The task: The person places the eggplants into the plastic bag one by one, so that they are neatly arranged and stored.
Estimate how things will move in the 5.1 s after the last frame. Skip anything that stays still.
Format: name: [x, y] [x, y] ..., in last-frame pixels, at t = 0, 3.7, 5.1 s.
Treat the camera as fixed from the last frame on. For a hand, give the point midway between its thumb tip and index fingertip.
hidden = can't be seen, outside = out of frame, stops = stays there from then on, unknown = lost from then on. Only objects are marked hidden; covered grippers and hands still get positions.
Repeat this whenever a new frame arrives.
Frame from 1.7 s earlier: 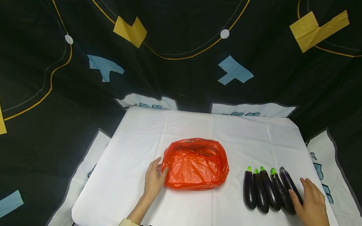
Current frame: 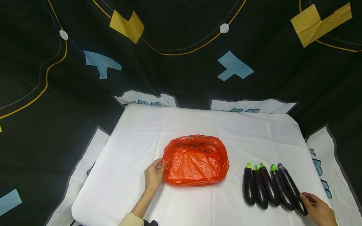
purple eggplant with grayish stem: [292, 188] [275, 178] [225, 165]
right hand: [297, 195] [275, 181] [223, 169]

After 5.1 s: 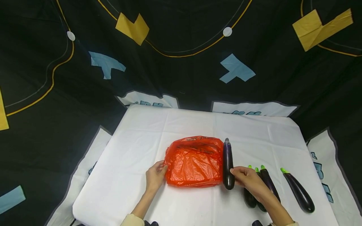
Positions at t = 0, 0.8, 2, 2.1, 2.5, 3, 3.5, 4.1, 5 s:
purple eggplant with grayish stem: [228, 164] [208, 163] [190, 166] [188, 167] [184, 166] [182, 164] stops
right hand: [225, 170] [205, 169] [188, 171] [186, 171] [182, 171] [179, 168] stops

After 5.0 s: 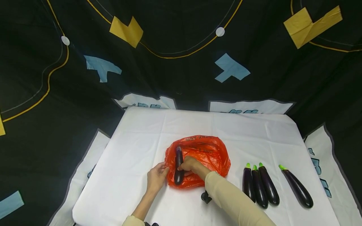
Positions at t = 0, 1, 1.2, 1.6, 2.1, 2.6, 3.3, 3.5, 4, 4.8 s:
right hand: [176, 168] [176, 168] [176, 168] [176, 168] [176, 168] [176, 167] [176, 168] [177, 168] [181, 168] [206, 158]

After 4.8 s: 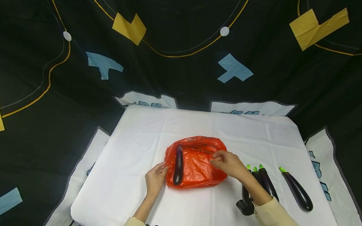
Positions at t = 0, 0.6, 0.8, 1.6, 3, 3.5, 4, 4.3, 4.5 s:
dark eggplant with green stem: [297, 189] [297, 189] [297, 189] [297, 189] [296, 189] [293, 189] [290, 186] [288, 185] [287, 184]
right hand: [207, 159] [246, 163] [254, 165] [294, 174] [294, 191] [292, 191] unknown

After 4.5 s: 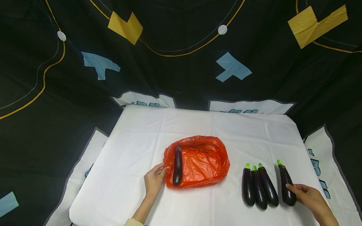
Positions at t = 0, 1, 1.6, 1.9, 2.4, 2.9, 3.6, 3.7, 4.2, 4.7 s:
dark eggplant with green stem: [286, 183] [276, 179] [269, 178] [264, 177] [253, 174] [246, 171] [229, 166] [227, 166] [214, 165] [205, 164]
right hand: [285, 185] [273, 180] [266, 178] [261, 178] [250, 176] [242, 173] [225, 169] [223, 169] [211, 167] [201, 166]

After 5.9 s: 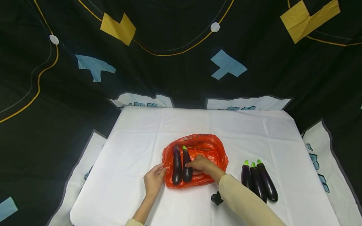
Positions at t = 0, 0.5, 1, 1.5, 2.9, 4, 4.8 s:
right hand: [184, 165] [182, 164] [182, 166] [182, 165] [182, 165] [185, 163] [198, 158]

